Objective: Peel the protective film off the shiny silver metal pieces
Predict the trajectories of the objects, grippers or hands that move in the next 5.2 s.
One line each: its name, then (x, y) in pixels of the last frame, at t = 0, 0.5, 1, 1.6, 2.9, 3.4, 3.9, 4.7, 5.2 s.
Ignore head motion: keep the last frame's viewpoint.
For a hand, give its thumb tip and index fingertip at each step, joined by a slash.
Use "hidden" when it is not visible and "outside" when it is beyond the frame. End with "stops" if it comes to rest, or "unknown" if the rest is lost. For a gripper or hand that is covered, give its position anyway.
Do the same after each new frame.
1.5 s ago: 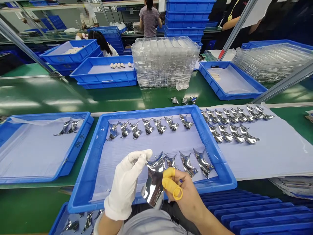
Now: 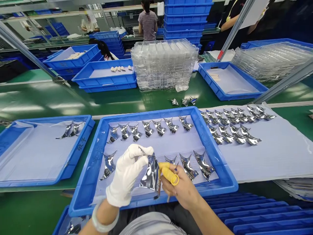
shiny curved silver metal piece: (151, 174) (154, 167) (152, 173) (150, 182) (152, 191) (153, 189) (154, 182) (153, 176) (116, 172)
left hand: (147, 156)/(146, 155) (148, 164)/(141, 148) (136, 167)/(137, 162) (140, 168)/(137, 164) unknown
right hand: (160, 168)/(160, 176) (159, 177)/(161, 190) (166, 183)/(154, 183) (156, 187)/(163, 202) (156, 187)/(162, 194) (156, 174)/(162, 183) (162, 181)/(164, 191) (165, 187)/(160, 195) (184, 164)/(176, 158)

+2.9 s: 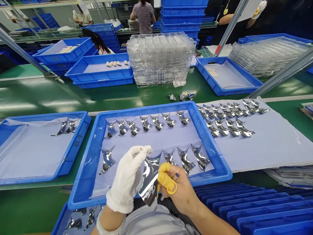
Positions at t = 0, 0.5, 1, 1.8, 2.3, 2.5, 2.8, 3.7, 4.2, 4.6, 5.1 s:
shiny curved silver metal piece: (150, 179) (151, 177) (152, 170) (151, 165) (114, 166) (119, 165) (119, 164) (117, 155) stops
shiny curved silver metal piece: (169, 158) (169, 158) (169, 158) (169, 158) (169, 158) (171, 159) (163, 155) (151, 157) (154, 154) (152, 166) (150, 170)
right hand: (154, 175)/(160, 182) (153, 164)/(160, 173) (160, 170)/(162, 180) (163, 176)/(158, 184) (182, 157)/(174, 151) (176, 157)/(171, 154) (173, 158)/(163, 156) (163, 178)/(153, 174) (163, 170)/(161, 180) (161, 175)/(164, 184) (160, 166)/(159, 173)

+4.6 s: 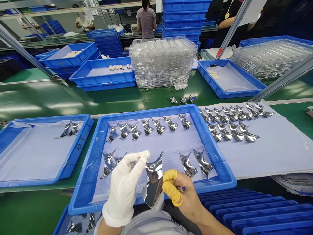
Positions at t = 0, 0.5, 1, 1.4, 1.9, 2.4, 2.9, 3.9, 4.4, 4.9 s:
shiny curved silver metal piece: (154, 181) (152, 185) (154, 180) (153, 181) (154, 185) (155, 182) (156, 175) (129, 169) (143, 161) (139, 158)
shiny curved silver metal piece: (188, 164) (188, 164) (188, 164) (188, 164) (188, 164) (188, 164) (188, 164) (187, 166) (170, 163) (169, 166)
right hand: (163, 183)/(166, 192) (161, 174)/(161, 180) (163, 181)/(163, 185) (161, 178)/(163, 185) (157, 169)/(164, 179) (162, 179)/(166, 189) (167, 188)/(158, 192) (188, 156)/(185, 155) (178, 158)/(171, 156) (176, 161)/(172, 159)

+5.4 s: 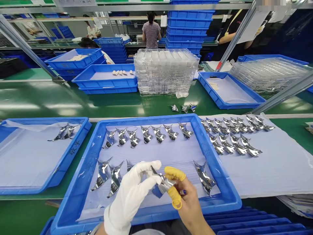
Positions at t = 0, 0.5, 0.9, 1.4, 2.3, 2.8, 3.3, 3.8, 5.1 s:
shiny curved silver metal piece: (161, 182) (160, 186) (158, 185) (154, 182) (159, 189) (151, 201) (152, 205) (154, 206) (154, 207)
left hand: (156, 175)/(155, 165) (140, 178)/(145, 168) (144, 176)/(149, 171) (130, 170)/(139, 160) (141, 199)/(152, 192) (139, 175)/(136, 169) (144, 170)/(140, 165) (151, 171)/(145, 168) unknown
right hand: (165, 184)/(162, 178) (172, 198)/(162, 200) (173, 199)/(160, 199) (164, 192)/(160, 202) (165, 193)/(157, 201) (160, 206)/(156, 217) (163, 203)/(160, 211) (165, 199)/(161, 203) (155, 195)/(163, 205)

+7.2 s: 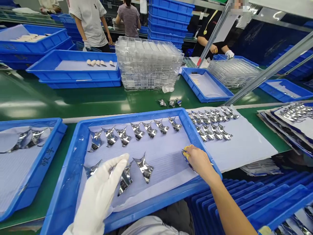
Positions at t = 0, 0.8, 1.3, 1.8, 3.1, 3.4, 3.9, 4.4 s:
shiny curved silver metal piece: (188, 157) (150, 179) (158, 178) (150, 200) (151, 192) (151, 194) (154, 196) (153, 190)
left hand: (117, 169)/(118, 158) (134, 176)/(138, 167) (143, 197)/(151, 183) (138, 167)/(135, 167) (139, 164)/(133, 162) (141, 165)/(134, 164) (149, 170)/(144, 161) (147, 170)/(143, 157)
right hand: (190, 152)/(186, 154) (162, 186)/(152, 190) (157, 184)/(154, 196) (158, 199)/(160, 206) (157, 188)/(160, 193) (156, 187)/(159, 195) (158, 185)/(160, 197) (167, 192)/(153, 181)

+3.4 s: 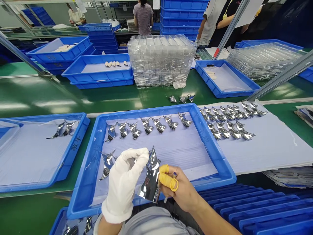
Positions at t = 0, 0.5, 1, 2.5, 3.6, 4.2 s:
left hand: (146, 154)/(140, 153) (153, 159)/(150, 152) (151, 159)/(149, 148) (155, 161)/(152, 151) stops
right hand: (158, 175)/(162, 184) (161, 174)/(163, 186) (169, 181)/(157, 169) (164, 175)/(152, 171) (164, 175)/(154, 182) (166, 177)/(158, 188)

